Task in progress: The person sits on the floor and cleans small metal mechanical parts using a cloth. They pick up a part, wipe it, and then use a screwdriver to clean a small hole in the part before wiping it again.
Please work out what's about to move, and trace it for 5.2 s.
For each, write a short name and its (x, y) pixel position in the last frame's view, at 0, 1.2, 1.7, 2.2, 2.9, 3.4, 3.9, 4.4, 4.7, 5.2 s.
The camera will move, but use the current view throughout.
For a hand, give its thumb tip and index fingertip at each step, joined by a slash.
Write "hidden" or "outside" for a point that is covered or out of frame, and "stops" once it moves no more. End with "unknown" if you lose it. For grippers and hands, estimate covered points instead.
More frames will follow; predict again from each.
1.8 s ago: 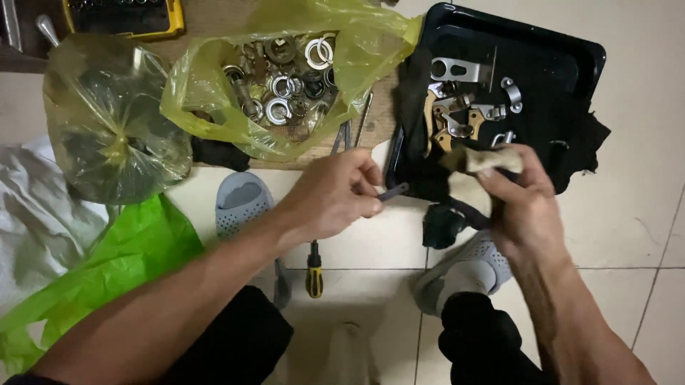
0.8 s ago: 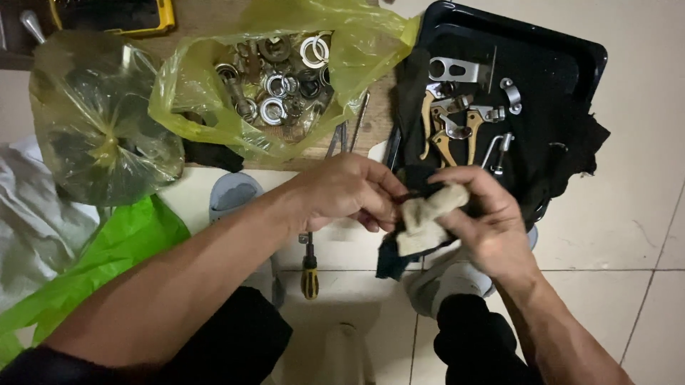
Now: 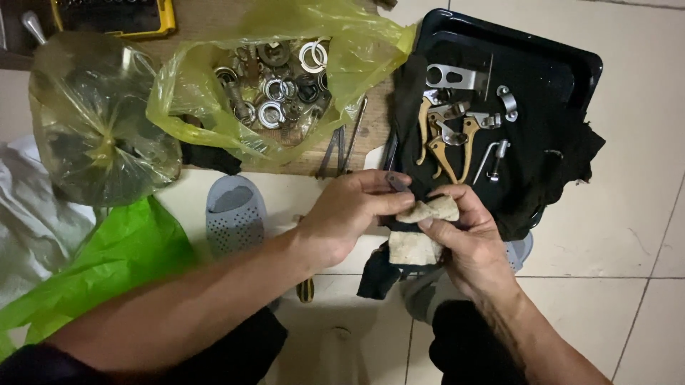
beige and black rag: (411, 237) (452, 216) (417, 221) (431, 209) (402, 228) (460, 209) (483, 201) (431, 230) (398, 231) (395, 233)
flat dark metal strip with two holes: (398, 185) (364, 236) hidden hidden hidden hidden hidden (346, 234) stops
left hand: (413, 197)/(408, 181) (357, 240)/(361, 232) (434, 250)/(419, 238) (415, 214)/(405, 206) (399, 170)/(418, 213) (383, 143)/(431, 185) (400, 153)/(428, 156) (372, 158)/(384, 150) (300, 223)/(296, 211) (301, 224)/(298, 219)
right hand: (419, 223)/(430, 197) (468, 194)/(477, 178) (427, 211)/(432, 187) (443, 191)/(451, 175) (403, 226)/(406, 192) (480, 198)/(471, 208) (518, 181)/(517, 181) (435, 212)/(436, 200) (402, 250)/(401, 218) (404, 252)/(400, 220)

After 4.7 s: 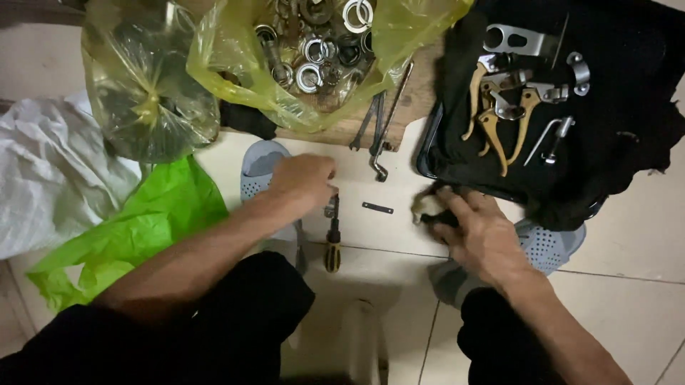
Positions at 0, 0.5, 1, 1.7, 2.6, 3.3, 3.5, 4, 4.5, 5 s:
beige and black rag: (432, 210) (429, 211) (437, 230) (429, 233) stops
curved silver metal clamp: (331, 206) (333, 203) (341, 191) (453, 179) (631, 215) outside outside outside outside outside
left hand: (332, 192)/(329, 179) (333, 193)/(330, 188) (340, 192)/(337, 186) (406, 190)/(401, 171) (495, 217)/(488, 193) (592, 205)/(571, 183) (610, 226)/(577, 196) (612, 211)/(588, 201) (594, 209)/(591, 206) (607, 195)/(602, 201)
right hand: (437, 227)/(440, 194) (438, 230)/(438, 197) (449, 227)/(440, 200) (447, 219)/(445, 203) (493, 221)/(474, 215) (631, 225)/(633, 221) (637, 230)/(640, 229) (627, 229)/(623, 226) (622, 243)/(624, 243) (618, 243)/(602, 238)

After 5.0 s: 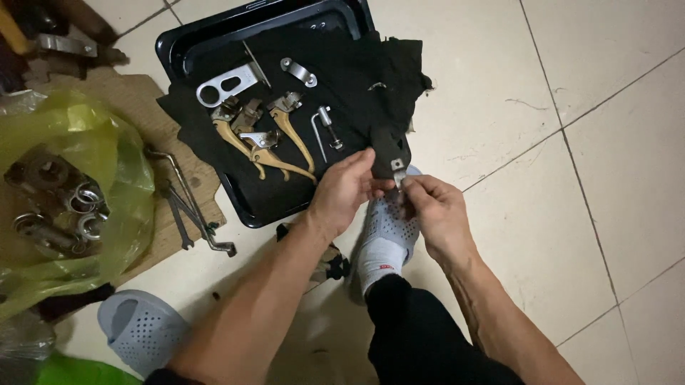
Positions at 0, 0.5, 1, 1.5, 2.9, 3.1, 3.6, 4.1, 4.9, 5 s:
curved silver metal clamp: (399, 174) (393, 184) (398, 178) (391, 184) (384, 183) (384, 193) (386, 184) (384, 191) stops
left hand: (371, 152)/(381, 153) (396, 173)/(385, 161) (365, 152)/(363, 157) (385, 166)/(372, 161) (375, 183)/(377, 164) (378, 180)/(378, 163) (371, 162)/(373, 158) (384, 179)/(378, 166) (381, 182)/(377, 168) (378, 175)/(374, 167)
right hand: (406, 182)/(396, 185) (402, 189)/(396, 189) (409, 186)/(399, 188) (400, 187)/(392, 188) (393, 168)/(386, 189) (388, 190)/(384, 193) (391, 196)/(388, 189) (390, 199)/(386, 194) (396, 198)/(389, 194) (395, 197)/(386, 192)

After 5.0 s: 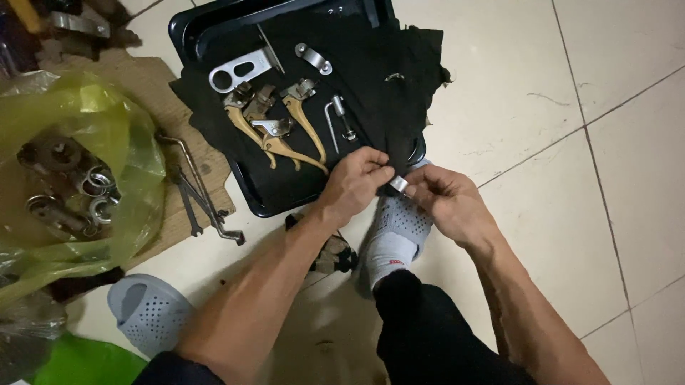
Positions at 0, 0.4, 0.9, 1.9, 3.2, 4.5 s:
curved silver metal clamp: (398, 183) (399, 186) (396, 179) (409, 175) (273, 256) (284, 247)
large black cloth: (319, 96) (319, 97) (319, 98) (325, 99) (311, 114) (311, 114)
left hand: (392, 168)/(388, 159) (389, 172)/(388, 161) (385, 159)/(382, 155) (389, 160)/(384, 152) (191, 238)/(196, 258) (218, 223)/(211, 219)
right hand: (410, 191)/(401, 185) (409, 195)/(401, 191) (404, 186)/(397, 180) (420, 187)/(417, 186) (289, 261)/(289, 262) (297, 256)/(296, 254)

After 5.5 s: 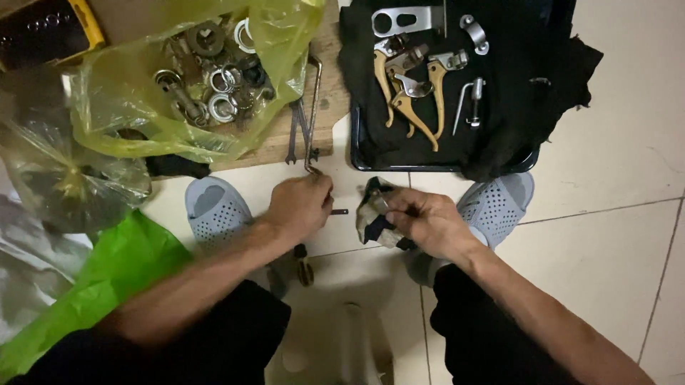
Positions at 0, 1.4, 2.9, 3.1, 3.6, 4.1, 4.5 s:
flat dark metal strip with two holes: (336, 212) (364, 177) hidden hidden hidden hidden hidden
curved silver metal clamp: (380, 202) (404, 158) (385, 168) (385, 169) (384, 169) (327, 173) (293, 188)
left hand: (330, 197)/(324, 196) (366, 179)/(364, 186) (381, 173)/(383, 173) (380, 174)/(382, 174) (380, 177)/(384, 170) (333, 164)/(326, 159) (296, 181)/(295, 178)
right hand: (390, 218)/(388, 213) (406, 184)/(405, 170) (388, 189)/(390, 179) (389, 187)/(389, 178) (390, 190)/(391, 179) (378, 189)/(380, 172) (346, 151)/(353, 151)

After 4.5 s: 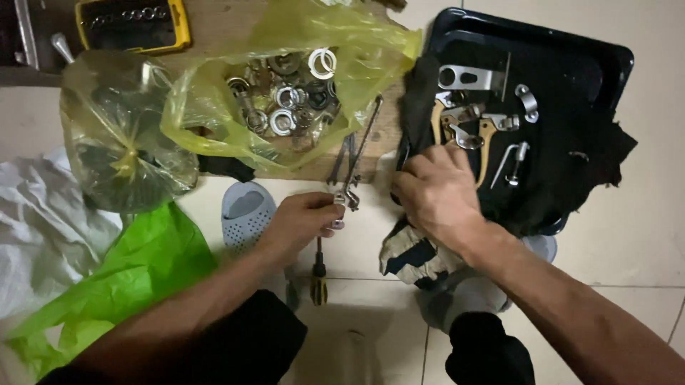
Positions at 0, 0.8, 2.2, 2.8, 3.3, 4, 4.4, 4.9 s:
curved silver metal clamp: (338, 210) (340, 197) (354, 195) (365, 205) (367, 201) (373, 193) stops
left hand: (345, 205)/(338, 200) (341, 198)/(340, 193) (360, 200)/(360, 192) (356, 186)/(365, 183) (362, 189)/(368, 185) (361, 186)/(367, 179) (365, 188)/(372, 177) (369, 190)/(374, 176)
right hand: (396, 185)/(403, 186) (358, 176)/(367, 177) (359, 197)/(365, 191) (359, 195)/(363, 188) (359, 191)/(363, 182) (373, 190)/(374, 177) (371, 187)/(377, 174) (381, 189)/(384, 176)

